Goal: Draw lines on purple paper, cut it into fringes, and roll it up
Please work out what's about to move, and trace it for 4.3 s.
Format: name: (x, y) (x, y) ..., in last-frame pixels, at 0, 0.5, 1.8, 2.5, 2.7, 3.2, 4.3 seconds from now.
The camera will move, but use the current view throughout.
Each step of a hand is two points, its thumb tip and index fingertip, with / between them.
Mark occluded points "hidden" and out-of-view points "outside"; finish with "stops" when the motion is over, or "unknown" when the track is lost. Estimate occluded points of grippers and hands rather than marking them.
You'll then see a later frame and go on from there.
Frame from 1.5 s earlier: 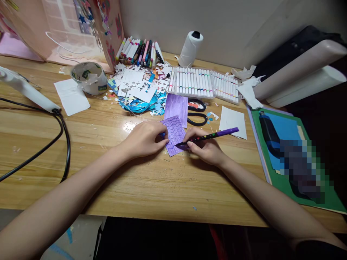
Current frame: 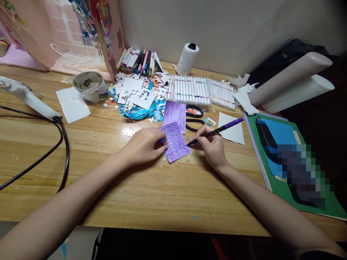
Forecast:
purple and black marker pen: (216, 131) (218, 137) (210, 152) (217, 141) (219, 139) (228, 139) (218, 149)
purple paper piece: (175, 142) (174, 142) (174, 141) (174, 141) (174, 141) (175, 142) (145, 114)
purple paper piece: (175, 115) (175, 115) (175, 115) (175, 115) (175, 115) (175, 115) (187, 146)
left hand: (166, 146)/(164, 147) (165, 146)/(164, 147) (165, 147)/(163, 147) (165, 146)/(164, 147) (165, 146)/(164, 147) (165, 140)/(162, 140) (164, 134)/(169, 136)
right hand: (197, 138)/(198, 141) (194, 138)/(197, 141) (183, 148)/(193, 156) (193, 140)/(203, 147) (195, 138)/(204, 145) (203, 127)/(208, 135) (196, 140)/(207, 139)

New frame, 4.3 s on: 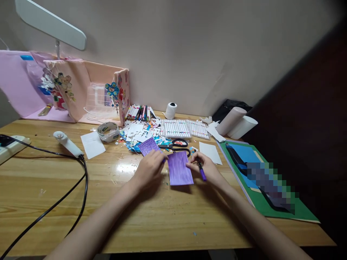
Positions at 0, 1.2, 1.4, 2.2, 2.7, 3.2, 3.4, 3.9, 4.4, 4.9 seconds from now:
purple and black marker pen: (200, 168) (187, 164) (187, 164) (193, 161) (200, 159) (205, 158) (199, 163) (188, 167) (194, 165) (199, 160)
purple paper piece: (180, 168) (179, 177) stops
left hand: (163, 160)/(166, 161) (167, 172)/(170, 173) stops
right hand: (185, 163)/(192, 162) (177, 166)/(176, 164) (177, 166)/(175, 165) (182, 161)/(184, 163) (188, 158)/(192, 162) (193, 156)/(196, 160) (185, 161)/(186, 163) (177, 169)/(176, 169) (182, 166)/(184, 167) (187, 163)/(190, 165)

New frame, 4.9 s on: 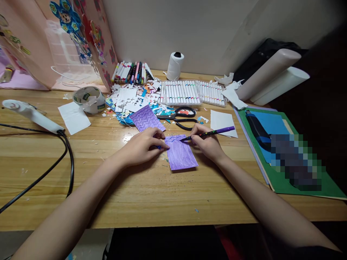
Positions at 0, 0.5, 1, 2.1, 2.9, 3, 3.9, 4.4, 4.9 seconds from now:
purple and black marker pen: (207, 134) (212, 131) (206, 137) (204, 137) (212, 130) (213, 130) (198, 146) (199, 144) (203, 140)
right hand: (191, 137)/(195, 140) (196, 133)/(200, 138) (189, 136)/(189, 137) (188, 140)/(190, 143) (197, 133)/(202, 138) (199, 132)/(202, 137) (180, 149)/(182, 151) (182, 147)/(184, 149) (187, 145)/(190, 148)

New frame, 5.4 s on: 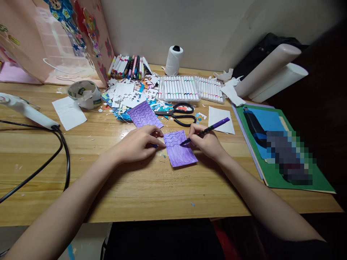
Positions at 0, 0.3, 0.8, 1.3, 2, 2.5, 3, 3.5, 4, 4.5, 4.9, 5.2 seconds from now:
purple and black marker pen: (205, 131) (207, 129) (211, 126) (200, 152) (185, 158) (184, 157) (192, 154) (186, 154) (188, 154) (194, 149) (199, 147) (203, 143)
purple paper piece: (179, 149) (180, 149) (180, 149) (178, 149) (171, 146) (166, 147) stops
small purple marker cap: (155, 146) (155, 146) (155, 145) (154, 146) (154, 134) stops
left hand: (157, 147)/(167, 149) (158, 147)/(167, 148) (159, 147)/(167, 148) (158, 146)/(166, 149) (159, 135)/(161, 136) (158, 136)/(155, 137) (160, 140)/(152, 142) stops
right hand: (189, 135)/(194, 140) (192, 133)/(196, 138) (197, 132)/(203, 136) (192, 174)/(197, 158) (178, 162)/(175, 167) (177, 161)/(176, 168) (177, 152)/(167, 145) (172, 156)/(169, 153) (174, 154)/(171, 152) (180, 149)/(178, 149) (184, 147)/(185, 149) (186, 143)/(188, 144)

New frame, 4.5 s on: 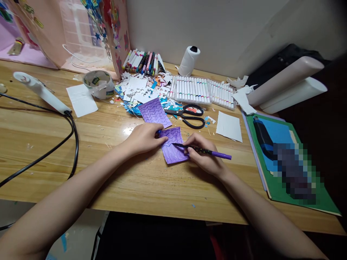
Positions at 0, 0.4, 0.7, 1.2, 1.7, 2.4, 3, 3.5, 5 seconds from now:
purple and black marker pen: (202, 150) (208, 149) (212, 146) (223, 142) (197, 157) (201, 156) (208, 151) (213, 148) (201, 157)
right hand: (187, 149)/(186, 149) (192, 147)/(192, 149) (194, 144)/(196, 145) (202, 139)/(201, 139) (181, 157)/(175, 155) (184, 156)/(180, 155) (190, 151)/(187, 153) (194, 148)/(193, 151) (184, 159)/(183, 158)

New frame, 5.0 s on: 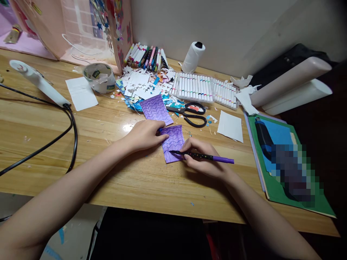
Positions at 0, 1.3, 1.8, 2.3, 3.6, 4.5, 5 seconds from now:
purple and black marker pen: (202, 156) (217, 146) (226, 144) (203, 157) (211, 152) (220, 146) (226, 148)
left hand: (168, 136)/(160, 136) (168, 136)/(160, 136) (168, 136)/(160, 136) (168, 134)/(160, 135) (169, 142)/(161, 135) stops
right hand: (185, 157)/(183, 156) (197, 148)/(202, 150) (202, 144)/(206, 146) (184, 158)/(183, 157) (190, 153)/(194, 154) (199, 147)/(205, 149) (200, 148)/(203, 150)

